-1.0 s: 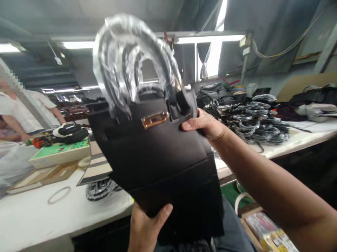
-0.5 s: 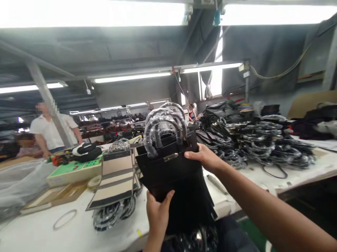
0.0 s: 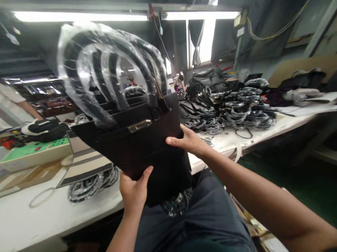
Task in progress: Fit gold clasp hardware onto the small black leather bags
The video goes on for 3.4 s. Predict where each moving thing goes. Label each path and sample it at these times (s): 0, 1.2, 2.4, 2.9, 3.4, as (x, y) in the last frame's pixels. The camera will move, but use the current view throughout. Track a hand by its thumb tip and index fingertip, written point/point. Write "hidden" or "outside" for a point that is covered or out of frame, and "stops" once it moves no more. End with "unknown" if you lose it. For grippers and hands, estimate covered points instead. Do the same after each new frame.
stack of black leather bag panels: (145, 150) (167, 166) (163, 168) (154, 166) (140, 161)
black leather bag panel with handles: hidden hidden hidden (187, 119) (146, 139)
left hand: (151, 164)/(137, 159) (152, 163)/(153, 164) (143, 162)/(148, 163) (134, 162)/(143, 161) (122, 157)/(127, 157)
right hand: (168, 142)/(168, 129) (206, 190)/(206, 190) unknown

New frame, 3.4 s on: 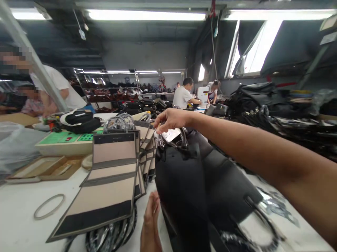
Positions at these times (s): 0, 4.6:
right hand: (157, 132)/(156, 127) outside

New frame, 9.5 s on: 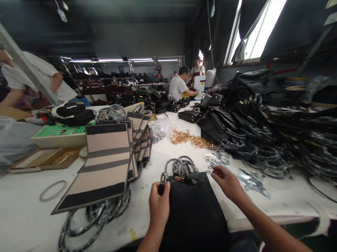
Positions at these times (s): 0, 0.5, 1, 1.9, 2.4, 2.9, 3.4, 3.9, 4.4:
stack of black leather bag panels: (194, 212) (188, 220) (185, 225) (186, 212) (188, 203) (191, 192) (194, 205) (195, 201) (197, 208)
small gold clasp piece: (212, 170) (174, 189) (170, 193) (168, 188) (169, 183) (169, 183) hidden hidden hidden
small gold clasp piece: hidden hidden hidden hidden hidden hidden (206, 184) (202, 173) (205, 176)
left hand: (168, 181)/(164, 184) (163, 190)/(166, 193) (164, 195)/(169, 195) (162, 194)/(163, 190) unknown
right hand: (211, 173)/(211, 171) (176, 192)/(177, 195) (173, 196)/(174, 199) (171, 192)/(171, 191) (201, 156)/(201, 160) (207, 155)/(206, 155) (207, 187)/(203, 184) (192, 187)/(185, 181) (207, 177)/(203, 175)

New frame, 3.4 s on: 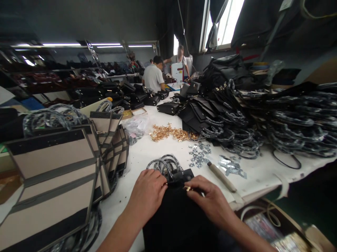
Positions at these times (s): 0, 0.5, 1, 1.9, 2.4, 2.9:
stack of black leather bag panels: (176, 217) (174, 219) (181, 218) (178, 225) stops
small gold clasp piece: (188, 188) (182, 176) (186, 178) (186, 183) stops
left hand: (165, 184)/(165, 188) (180, 176)/(185, 169) (178, 187)/(173, 174) (178, 189)/(172, 185) stops
right hand: (189, 191)/(185, 189) (173, 196)/(164, 192) (188, 180)/(184, 177) (188, 186)/(186, 187) (189, 188)/(187, 190) (189, 188)/(184, 186)

